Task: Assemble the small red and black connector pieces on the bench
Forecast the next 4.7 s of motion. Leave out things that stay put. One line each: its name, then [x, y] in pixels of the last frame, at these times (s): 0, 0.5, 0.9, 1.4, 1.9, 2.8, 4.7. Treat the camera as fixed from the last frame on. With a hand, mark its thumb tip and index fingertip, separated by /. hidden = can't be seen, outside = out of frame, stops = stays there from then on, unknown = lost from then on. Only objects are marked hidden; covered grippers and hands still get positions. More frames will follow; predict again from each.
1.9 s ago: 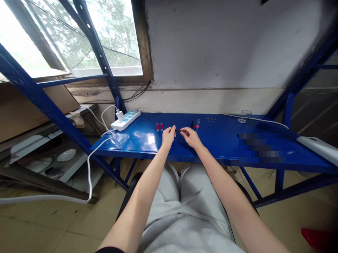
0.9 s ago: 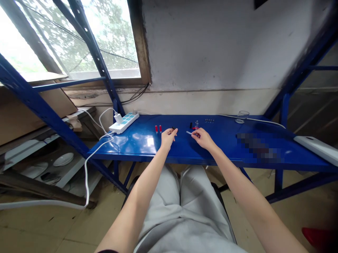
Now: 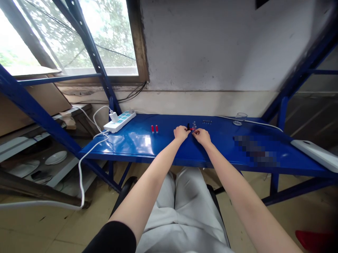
red connector piece: [153, 129] [153, 129] [153, 129] [153, 129] [153, 129] hidden [136, 133]
left hand: [190, 131]/[188, 132] [190, 132]/[188, 132] [188, 131]/[185, 129] [162, 136]/[156, 123] [160, 131]/[156, 124] [159, 136]/[162, 130] [138, 128]/[135, 126]
right hand: [193, 133]/[194, 134] [193, 133]/[194, 133] [193, 133]/[194, 134] [196, 127]/[198, 131] [174, 129]/[176, 134] [173, 133]/[175, 136] [168, 130]/[167, 131]

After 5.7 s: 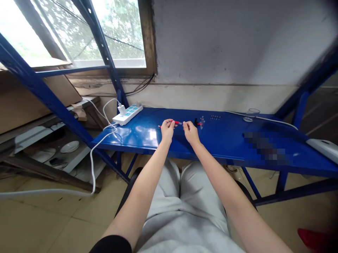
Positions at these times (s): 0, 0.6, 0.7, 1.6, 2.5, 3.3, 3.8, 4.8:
red connector piece: [176, 123] [179, 125] [178, 125] [171, 121] [196, 126] stops
red connector piece: [160, 126] [160, 126] [160, 126] [160, 126] [160, 126] [160, 126] [163, 128] [177, 124]
clear connector cap: [181, 123] [183, 125] [183, 125] [180, 124] [203, 129] stops
clear connector cap: [159, 126] [159, 126] [159, 126] [159, 126] [159, 126] [159, 126] [166, 125] [180, 123]
left hand: [174, 121]/[173, 121] [178, 122]/[177, 124] [176, 121]/[175, 123] [173, 121]/[173, 122] [197, 128]/[195, 130] [196, 129]/[192, 129] [161, 130]/[166, 127] [179, 125]/[180, 124]
right hand: [185, 123]/[184, 128] [184, 124]/[185, 131] [183, 125]/[184, 129] [182, 127]/[181, 126] [202, 130]/[203, 131] [201, 131]/[203, 132] [192, 125]/[194, 129] [182, 122]/[182, 129]

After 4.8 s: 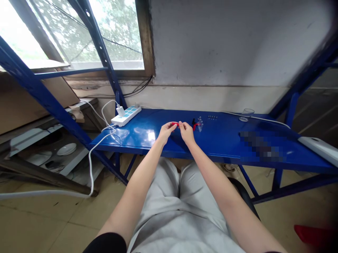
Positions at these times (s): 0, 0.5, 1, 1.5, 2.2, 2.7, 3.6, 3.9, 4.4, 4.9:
red connector piece: [175, 124] [170, 123] [165, 122] [192, 129] [193, 130] [193, 130] [173, 123] [173, 124] [174, 125] [178, 126]
clear connector cap: [178, 124] [175, 125] [175, 125] [201, 132] [200, 132] [200, 132] [185, 124] [177, 127] [177, 130] hidden
left hand: [177, 125]/[178, 124] [172, 123]/[172, 125] [168, 122]/[168, 124] [197, 131]/[194, 132] [194, 131]/[193, 128] [192, 130]/[195, 130] [170, 122]/[169, 123] [169, 123]/[168, 124] [170, 124]/[172, 123] [174, 129]/[178, 122]
right hand: [180, 122]/[180, 129] [177, 126]/[177, 127] [178, 130]/[177, 130] [200, 132]/[202, 134] [199, 133]/[202, 134] [200, 133]/[202, 134] [184, 129]/[186, 131] [178, 130]/[179, 131] stops

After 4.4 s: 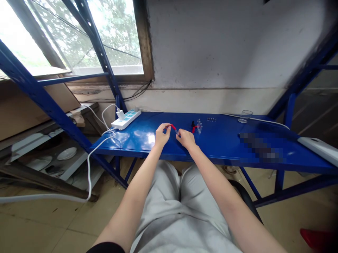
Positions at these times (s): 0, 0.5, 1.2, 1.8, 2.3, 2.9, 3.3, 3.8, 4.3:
red connector piece: [174, 128] [177, 129] [173, 129] [171, 129] [161, 126] stops
left hand: [170, 127]/[172, 125] [174, 132]/[177, 125] [176, 131]/[174, 131] [173, 131]/[171, 132] [161, 130]/[160, 131] [161, 130]/[160, 131] [160, 130]/[159, 130] [160, 131]/[159, 131] [178, 130]/[179, 125]
right hand: [178, 135]/[179, 135] [178, 132]/[179, 133] [177, 133]/[176, 133] [177, 134]/[175, 132] [178, 133]/[176, 133] [178, 133]/[176, 134] [178, 133]/[176, 134] [178, 133]/[176, 134] [203, 123]/[199, 124]

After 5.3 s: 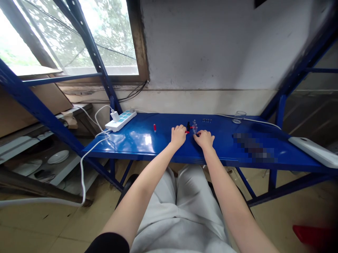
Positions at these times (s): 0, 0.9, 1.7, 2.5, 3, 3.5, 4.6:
red connector piece: [187, 132] [184, 131] [187, 134] [187, 136] [173, 131] [159, 127] [158, 127]
left hand: [186, 132]/[186, 132] [180, 131]/[180, 132] [184, 135]/[189, 130] [183, 134]/[184, 133] [151, 127]/[151, 124] [148, 130]/[148, 126] [185, 134]/[189, 126]
right hand: [195, 134]/[197, 135] [190, 135]/[191, 137] [189, 136]/[190, 138] [186, 136]/[187, 137] [171, 134]/[171, 134] [159, 132]/[159, 132] [203, 125]/[202, 126]

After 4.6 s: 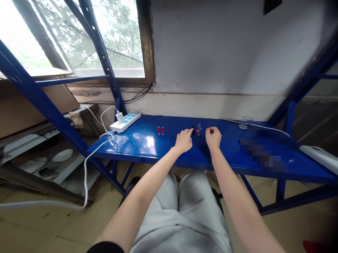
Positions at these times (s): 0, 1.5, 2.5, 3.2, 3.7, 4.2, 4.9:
black connector piece: [193, 131] [187, 134] [187, 134] [188, 136] stops
left hand: [190, 138]/[194, 129] [182, 134]/[183, 132] [184, 134]/[185, 133] [186, 137]/[186, 135] [186, 138]/[187, 136] [186, 138]/[187, 136] [186, 137]/[186, 133]
right hand: [209, 129]/[208, 130] [193, 137]/[194, 139] [195, 137]/[195, 138] [194, 137]/[193, 138] [193, 137]/[192, 139] [192, 138]/[192, 140] [188, 138]/[190, 139]

